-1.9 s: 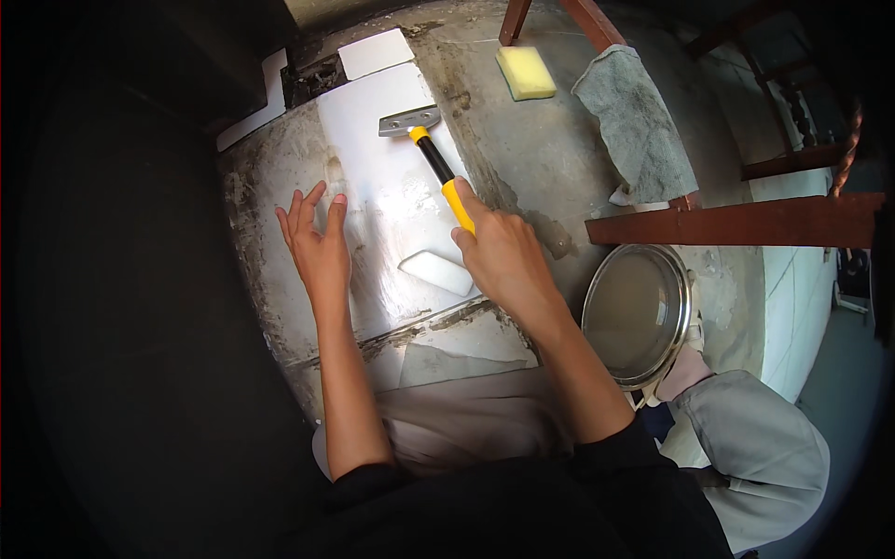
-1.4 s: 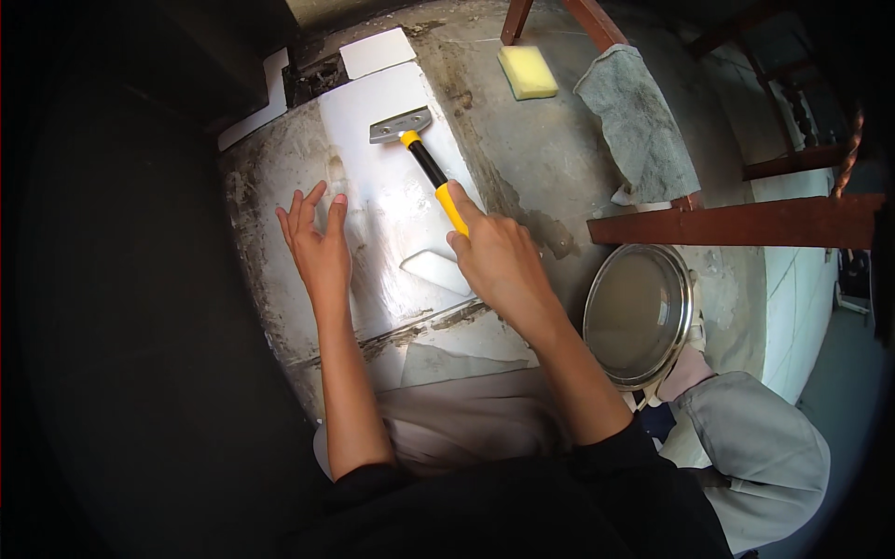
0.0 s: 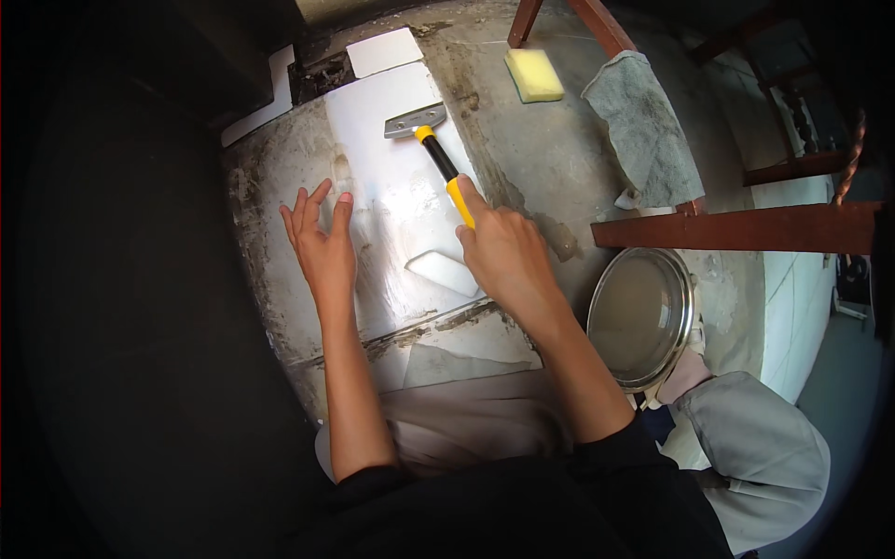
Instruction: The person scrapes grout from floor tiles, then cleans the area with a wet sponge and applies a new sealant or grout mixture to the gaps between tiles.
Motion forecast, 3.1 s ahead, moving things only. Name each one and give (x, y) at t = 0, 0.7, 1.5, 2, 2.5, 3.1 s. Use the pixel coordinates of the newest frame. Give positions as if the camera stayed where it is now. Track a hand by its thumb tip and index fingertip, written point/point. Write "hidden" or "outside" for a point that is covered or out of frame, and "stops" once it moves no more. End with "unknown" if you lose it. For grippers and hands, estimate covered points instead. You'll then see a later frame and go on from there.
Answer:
yellow and black handled scraper: (443, 164) (442, 138) stops
right hand: (466, 229)/(472, 182) (461, 202)/(469, 159) (460, 204)/(468, 160) unknown

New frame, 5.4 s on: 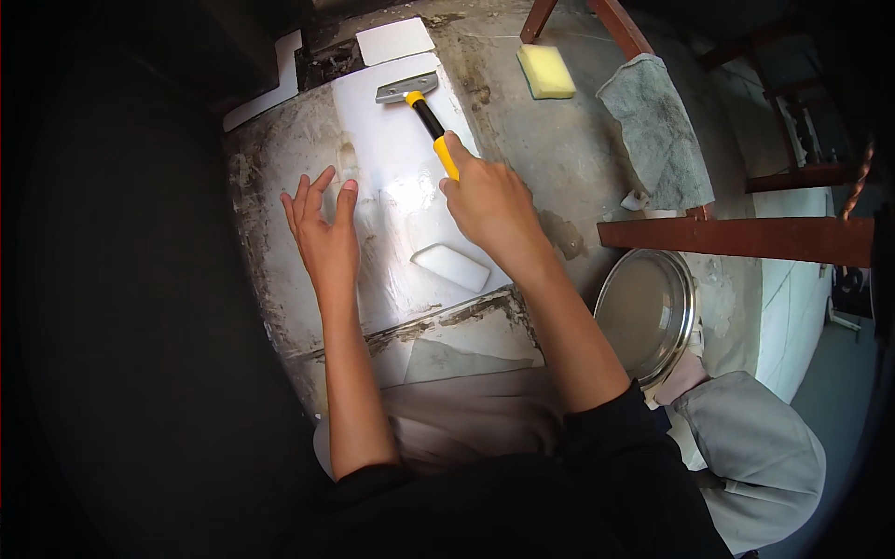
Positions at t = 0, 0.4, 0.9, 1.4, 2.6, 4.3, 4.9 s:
yellow and black handled scraper: (432, 124) (432, 102) (434, 108) (433, 110) (432, 109) stops
right hand: (449, 182)/(457, 139) (446, 160)/(456, 118) (448, 164)/(459, 122) (448, 165)/(459, 124) (448, 163)/(457, 122) (446, 153)/(456, 113) (456, 156)/(457, 117)

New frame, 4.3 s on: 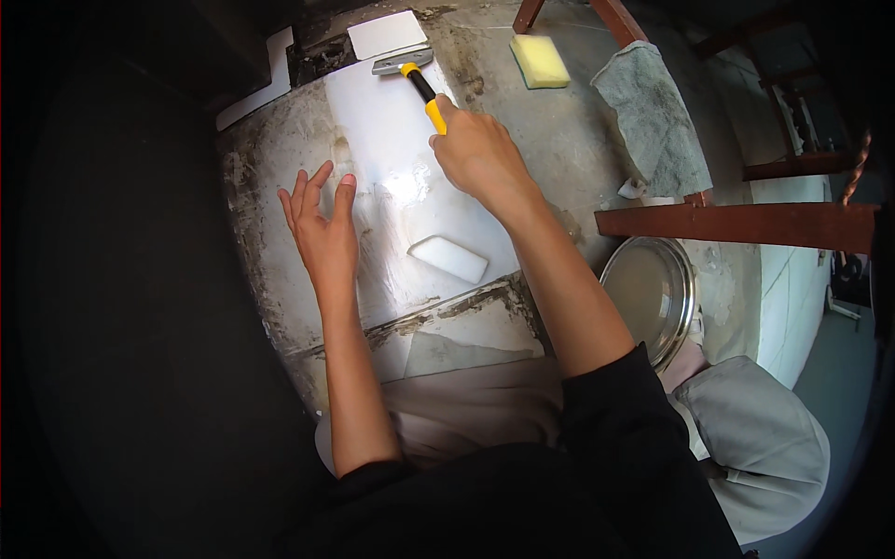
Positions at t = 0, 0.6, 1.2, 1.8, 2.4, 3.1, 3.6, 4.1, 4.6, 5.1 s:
yellow and black handled scraper: (427, 92) (426, 97) (426, 94) (426, 91) (423, 100) (424, 100) (431, 103) (432, 95) (426, 109) (434, 112)

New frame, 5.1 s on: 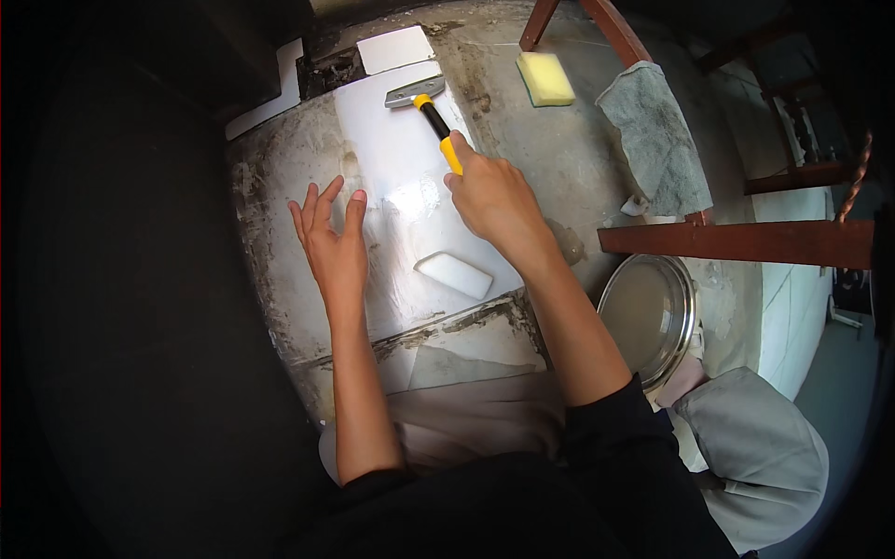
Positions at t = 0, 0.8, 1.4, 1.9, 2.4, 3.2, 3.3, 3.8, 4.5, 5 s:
yellow and black handled scraper: (439, 127) (437, 122) (438, 115) (442, 132) (439, 116) (441, 125) (440, 114) (435, 126) (438, 125) (438, 105)
right hand: (455, 180)/(463, 142) (452, 177)/(462, 138) (450, 170)/(460, 132) (455, 183)/(467, 142) (452, 171)/(462, 132) (456, 170)/(465, 131) (454, 167)/(464, 130) (450, 173)/(461, 136) (452, 166)/(460, 125) (450, 158)/(460, 122)

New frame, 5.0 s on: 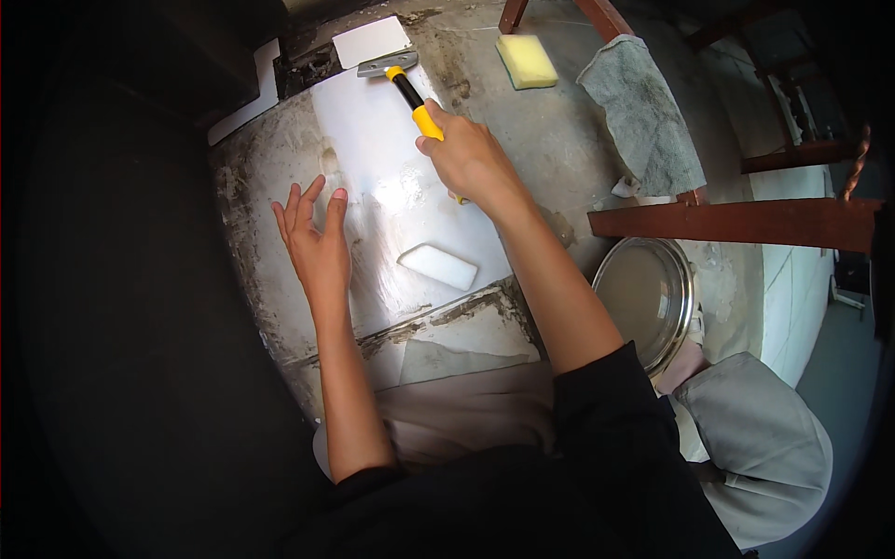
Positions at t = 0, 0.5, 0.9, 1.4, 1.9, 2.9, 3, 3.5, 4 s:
yellow and black handled scraper: (411, 96) (409, 108) (411, 100) (407, 110) (411, 98) (405, 107) (411, 100) (414, 120) (420, 132)
right hand: (426, 149)/(436, 112) (425, 152)/(432, 111) (424, 149)/(434, 111) (425, 153)/(433, 115) (424, 148)/(434, 110) (423, 147)/(433, 112) (424, 145)/(434, 109) (430, 168)/(441, 129) (435, 184)/(448, 148)

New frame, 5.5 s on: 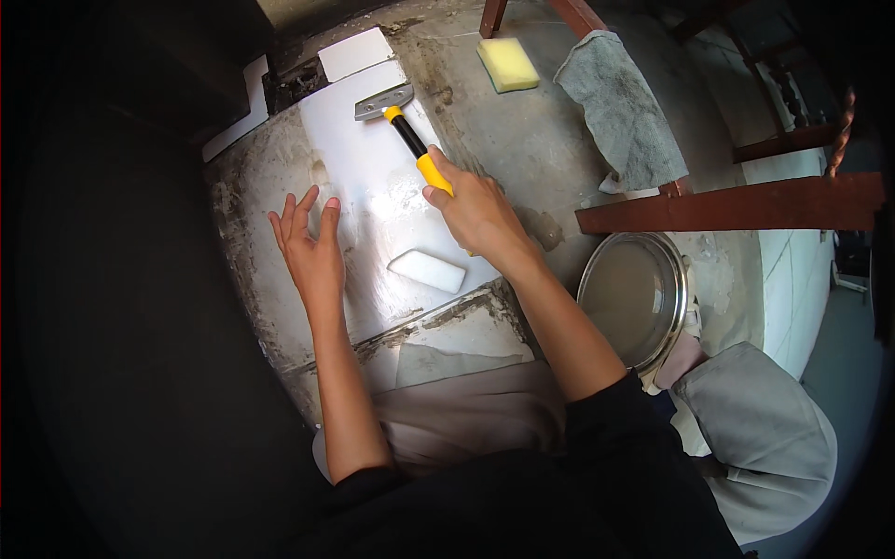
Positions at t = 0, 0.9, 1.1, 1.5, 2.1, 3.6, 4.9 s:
yellow and black handled scraper: (414, 143) (411, 135) (416, 129) (420, 144) (421, 146) (429, 176) (426, 170)
right hand: (432, 192)/(443, 152) (433, 191)/(443, 154) (433, 182)/(442, 145) (436, 203)/(447, 165) (437, 209)/(448, 169) (444, 229)/(455, 190) (441, 227)/(452, 183)

